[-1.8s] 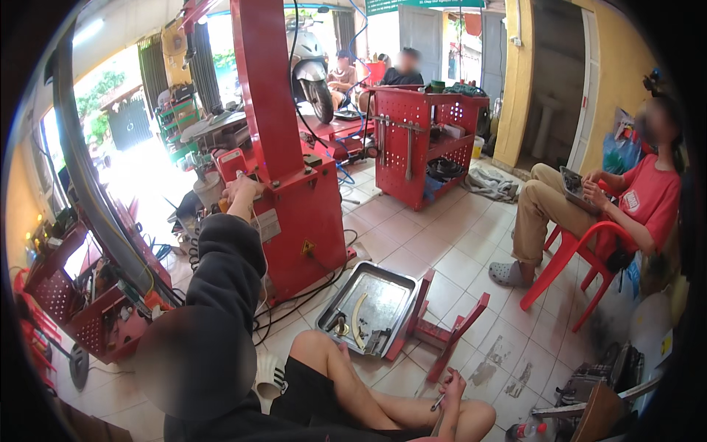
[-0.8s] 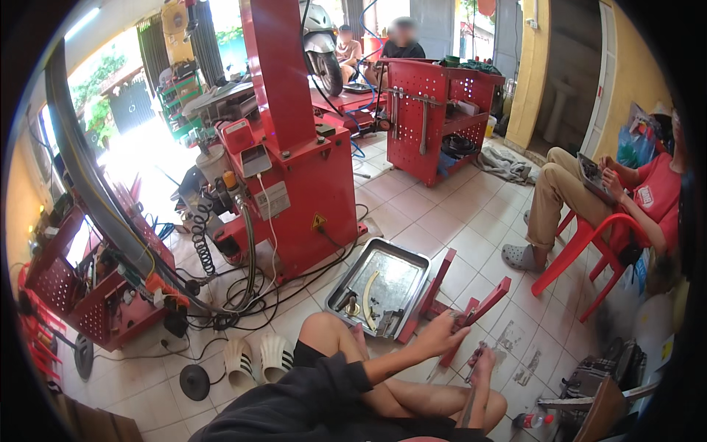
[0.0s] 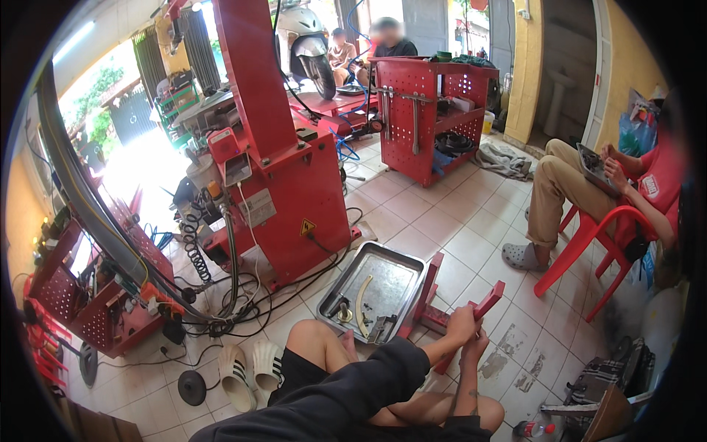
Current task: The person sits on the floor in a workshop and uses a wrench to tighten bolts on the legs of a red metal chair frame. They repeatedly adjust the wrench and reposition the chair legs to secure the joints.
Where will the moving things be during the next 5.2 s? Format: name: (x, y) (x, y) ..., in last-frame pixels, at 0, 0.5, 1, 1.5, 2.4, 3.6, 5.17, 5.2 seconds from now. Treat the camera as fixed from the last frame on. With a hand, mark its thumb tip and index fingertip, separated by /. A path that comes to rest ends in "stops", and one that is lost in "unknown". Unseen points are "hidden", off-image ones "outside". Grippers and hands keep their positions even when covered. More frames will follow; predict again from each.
silver open-end wrench: hidden hidden hidden (470, 338) (482, 338) (468, 323) (471, 340) (471, 340)
right hand: (476, 322)/(469, 322) (476, 323)/(467, 316) (475, 329)/(465, 320) (468, 328)/(469, 320) (486, 328)/(487, 326) (467, 322)/(472, 315) (464, 331)/(466, 324) (465, 331)/(466, 324)

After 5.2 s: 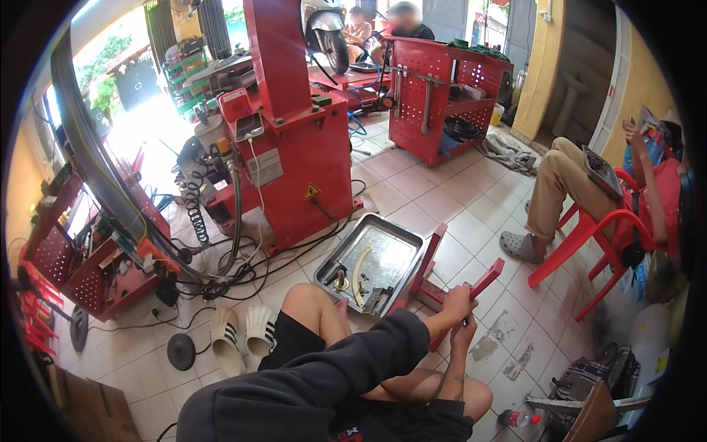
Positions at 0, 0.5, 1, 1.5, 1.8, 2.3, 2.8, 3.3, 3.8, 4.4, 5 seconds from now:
silver open-end wrench: (465, 320) (453, 328) (452, 318) (478, 286) (469, 308) (458, 312) (457, 322) (446, 334) (478, 283) (459, 308) (471, 326)
red metal frame: (441, 298) (435, 295) (431, 294) (427, 291) (431, 293) (429, 292) (432, 294) (432, 293) (428, 291) (429, 290) (440, 299)
left hand: (475, 301)/(466, 296) (469, 300)/(463, 292) (467, 300)/(459, 296) (465, 299)/(455, 294) (464, 299)/(456, 297) (461, 304)/(458, 301) (471, 300)/(463, 295) (468, 299)/(460, 295) (464, 298)/(455, 293) (457, 301)/(458, 295) (474, 303)/(468, 294)
right hand: (459, 311)/(461, 304) (455, 317)/(444, 327) (447, 310)/(444, 315) (487, 274)/(486, 271) (470, 308)/(466, 306) (456, 319)/(457, 310) (456, 324)/(463, 310) (453, 325)/(442, 330) (487, 269)/(489, 267) (461, 311)/(462, 305) (469, 325)/(478, 317)

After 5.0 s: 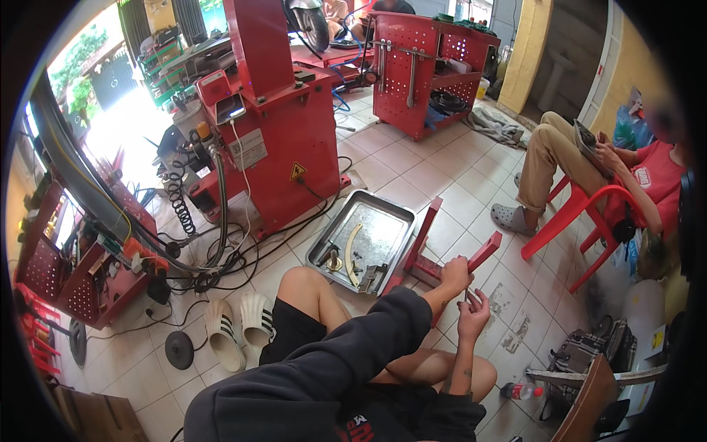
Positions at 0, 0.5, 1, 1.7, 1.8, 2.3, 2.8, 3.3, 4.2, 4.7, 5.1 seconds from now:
silver open-end wrench: (468, 299) (452, 289) (461, 289) (477, 287) (475, 288) (463, 293) (443, 307) (453, 306) (473, 303) (452, 309) (460, 300)
red metal frame: (435, 274) (421, 267) (425, 273) (437, 273) (430, 271) (427, 270) (426, 268) (436, 273) (436, 276) (431, 273) (456, 282)
left hand: (470, 276)/(463, 268) (458, 272)/(452, 267) (461, 274)/(456, 273) (468, 274)/(465, 272) (464, 272)/(460, 273) (465, 275)/(455, 269) (462, 271)/(452, 269) (474, 280)/(465, 277) (477, 283)/(465, 271) (467, 275)/(461, 268) (492, 288)/(487, 279)
right hand: (467, 299)/(475, 290) (456, 282)/(445, 285) (468, 281)/(454, 290) (482, 280)/(476, 281) (476, 279)/(470, 280) (463, 295)/(480, 277) (449, 296)/(437, 310) (487, 242)/(476, 250) (471, 300)/(473, 294) (451, 307)/(443, 305) (510, 254)/(499, 259)

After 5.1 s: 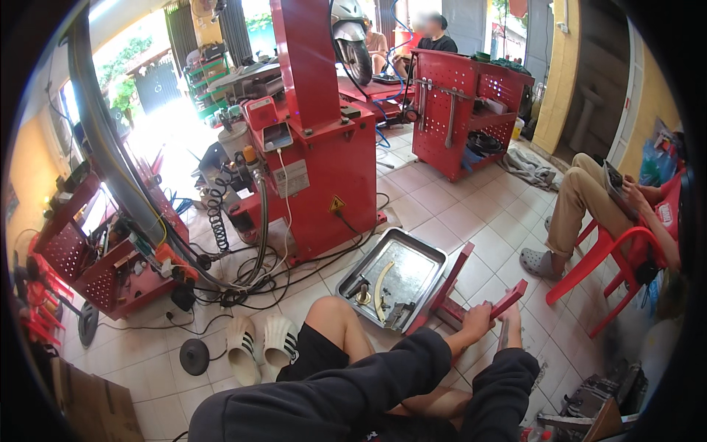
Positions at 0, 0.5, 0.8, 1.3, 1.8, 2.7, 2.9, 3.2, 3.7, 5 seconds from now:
silver open-end wrench: (460, 333) (469, 322) (466, 327) (464, 331) (459, 334) (475, 299) (480, 304) (475, 314) (465, 319) (463, 323)
red metal frame: (456, 316) (431, 308) (431, 309) (430, 308) (429, 307) (427, 306) (429, 306) (427, 306) (431, 307) (434, 308)
left hand: (491, 321)/(487, 312) (464, 310)/(460, 305) (463, 308)/(460, 307) (469, 310)/(460, 303) (466, 310)/(460, 302) (464, 310)/(457, 302) (466, 313)/(460, 303) (464, 308)/(457, 300) (461, 308)/(456, 306) (469, 309)/(462, 305)
right hand: (509, 288)/(498, 293) (483, 319)/(482, 309) (473, 319)/(467, 315) (462, 330)/(464, 314) (459, 334)/(462, 319) (484, 286)/(484, 281) (487, 300)/(482, 298) (476, 310)/(474, 312) (461, 329)/(457, 321) (473, 307)/(458, 314)

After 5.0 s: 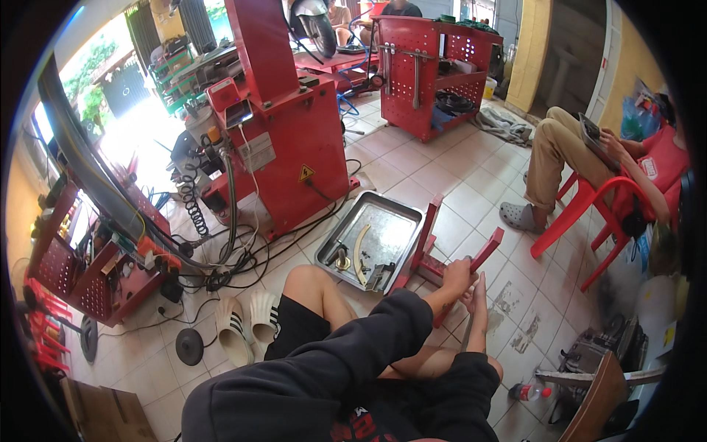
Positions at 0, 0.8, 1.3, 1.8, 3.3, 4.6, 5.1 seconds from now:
silver open-end wrench: (472, 290) (508, 266) (466, 288) (479, 274) (479, 275) (487, 281) (481, 274)
slim metal tool: hidden (472, 267) (456, 266) (459, 268) (460, 266) (455, 285) (445, 294)
left hand: (475, 274)/(468, 269) (473, 269)/(475, 267) (463, 266)/(461, 266) (459, 269)/(461, 266) (467, 257)/(459, 267) (460, 289)/(457, 286) (438, 309)/(435, 300)
right hand: (481, 273)/(466, 280) (509, 260)/(505, 256) (473, 269)/(469, 278) (474, 272)/(470, 274) (473, 273)/(470, 272) (481, 275)/(477, 278) (473, 267)/(473, 271)

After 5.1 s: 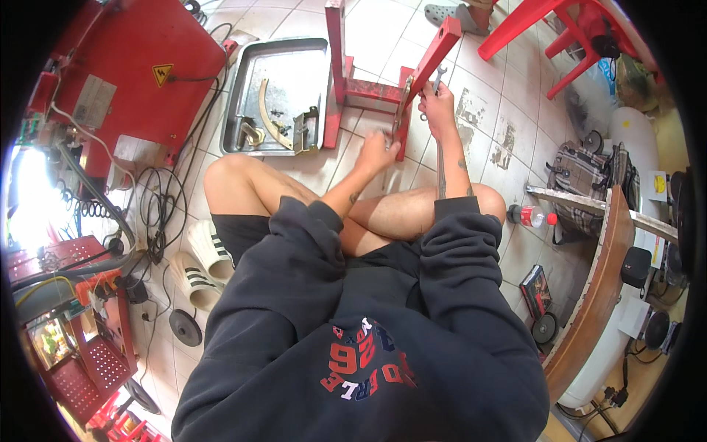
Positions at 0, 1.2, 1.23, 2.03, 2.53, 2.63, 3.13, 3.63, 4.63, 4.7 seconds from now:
silver open-end wrench: (435, 85) (425, 95) (428, 97) (434, 84) (433, 83) (429, 85) stops
slim metal tool: (397, 119) hidden hidden hidden hidden hidden (394, 98) (390, 131) stops
left hand: (395, 140)/(387, 130) (413, 80)/(406, 75) (412, 81)/(407, 78) (407, 72)/(404, 78) (412, 70)/(404, 82) (404, 70)/(397, 84) (405, 72)/(396, 83) (404, 77)/(400, 85) (396, 75)/(398, 79) (399, 80)/(399, 83)

